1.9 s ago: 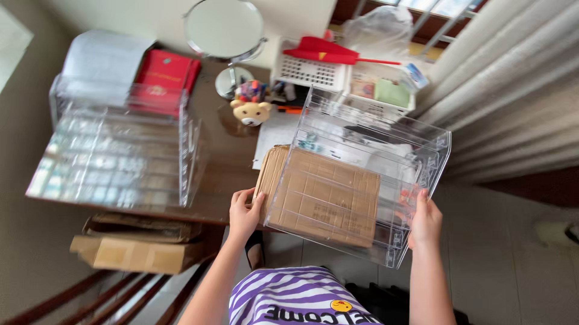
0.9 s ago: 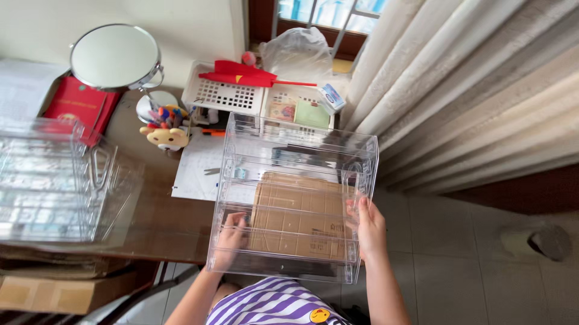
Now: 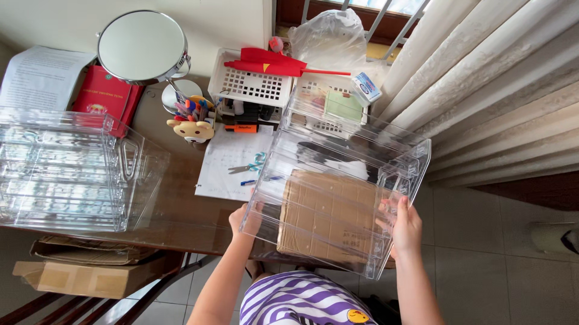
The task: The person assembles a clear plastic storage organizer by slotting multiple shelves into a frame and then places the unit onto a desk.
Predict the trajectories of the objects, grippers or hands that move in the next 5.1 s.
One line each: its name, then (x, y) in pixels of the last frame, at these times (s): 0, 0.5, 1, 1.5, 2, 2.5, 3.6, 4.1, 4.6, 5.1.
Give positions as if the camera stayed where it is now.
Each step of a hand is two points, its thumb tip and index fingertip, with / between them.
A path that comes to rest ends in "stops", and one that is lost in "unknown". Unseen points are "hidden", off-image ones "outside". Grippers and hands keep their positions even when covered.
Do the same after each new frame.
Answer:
clear plastic shelf tray: (337, 185) (329, 186) (324, 181) (342, 180) (359, 185) (378, 224) (387, 206) (379, 210) (378, 223) (385, 214)
handwritten white paper sheet: (244, 167) (232, 194) (222, 217) (229, 212) stops
blue-handled scissors: (250, 166) (250, 166) (250, 166) (238, 214) (247, 209) (282, 117) (253, 92) stops
blue ballpoint pen: (259, 181) (259, 181) (259, 181) (259, 181) (259, 181) (259, 181) (242, 196) (177, 104) hidden hidden
orange highlighter: (242, 128) (242, 128) (242, 128) (242, 128) (242, 128) (242, 128) (242, 128) (242, 128) (242, 128) (196, 143)
left hand: (260, 201)/(252, 186) (245, 236)/(238, 219) (233, 250)/(227, 241) (243, 231)/(237, 204) (243, 220)/(245, 207) (273, 127)/(280, 116) (241, 203)/(235, 202) (182, 109)/(175, 111) (217, 154)/(208, 144) (192, 148)/(182, 141)
right hand: (403, 199)/(392, 195) (397, 195)/(386, 191) (396, 186)/(384, 181) (409, 189)/(398, 182) (422, 203)/(415, 193) (445, 260)/(437, 247) (455, 240)/(440, 233) (447, 248)/(434, 244) (441, 265)/(431, 261) (451, 259)/(437, 256)

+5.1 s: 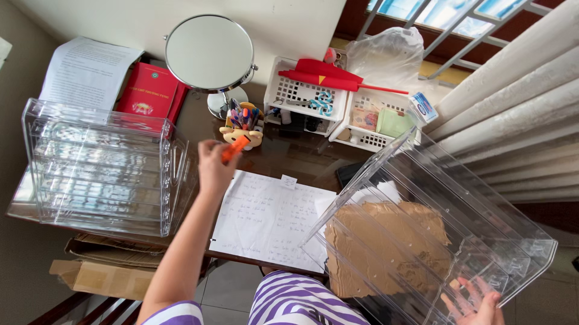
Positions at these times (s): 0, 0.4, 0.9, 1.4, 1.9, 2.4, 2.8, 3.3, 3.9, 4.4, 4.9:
clear plastic shelf tray: (427, 235) (417, 231) (414, 238) (416, 233) (417, 232) (417, 239) (415, 249) (411, 257) (396, 233) (390, 226) (384, 225)
orange highlighter: (235, 148) (223, 116) (226, 112) (222, 114) (187, 135) (187, 135) (187, 135) (187, 135) (180, 143) (203, 117) (218, 119)
small white paper slip: (289, 182) (289, 182) (289, 182) (289, 182) (288, 184) (239, 119) (315, 108) (310, 98) stops
left hand: (238, 155)/(227, 148) (219, 123)/(221, 117) (230, 116)/(224, 110) (219, 120)/(217, 117) (289, 185)/(285, 179) (239, 121)/(237, 118) (319, 111)/(312, 111) (297, 99)/(290, 93) (207, 144)/(187, 139) (209, 131)/(201, 125) (232, 129)/(226, 122)
right hand: (503, 290)/(480, 281) (492, 280)/(473, 274) (487, 288)/(471, 282) (488, 286)/(471, 275) (488, 286)/(471, 274) (487, 290)/(470, 283) (487, 305)/(472, 294) (488, 321)/(469, 310) (477, 271)/(460, 265) (464, 261)/(449, 255) (463, 270)/(449, 262)

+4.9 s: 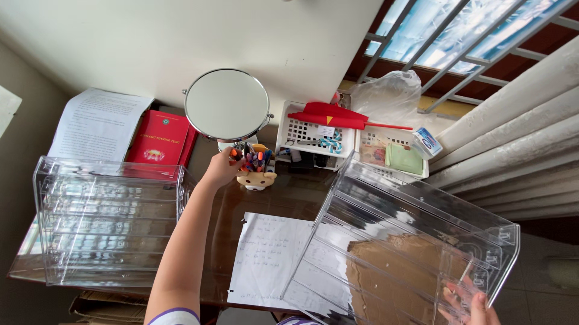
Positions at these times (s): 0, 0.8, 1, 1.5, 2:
clear plastic shelf tray: (398, 248) (352, 247) (317, 243) (264, 244) (266, 236)
left hand: (245, 161)/(238, 155) (224, 153)/(226, 150) (201, 185)/(216, 180) (207, 249)/(195, 237) (211, 240)/(207, 231)
right hand: (484, 292)/(467, 284) (431, 271)/(416, 260) (393, 251)/(383, 241) (321, 236)/(314, 234) (327, 243)/(330, 231)

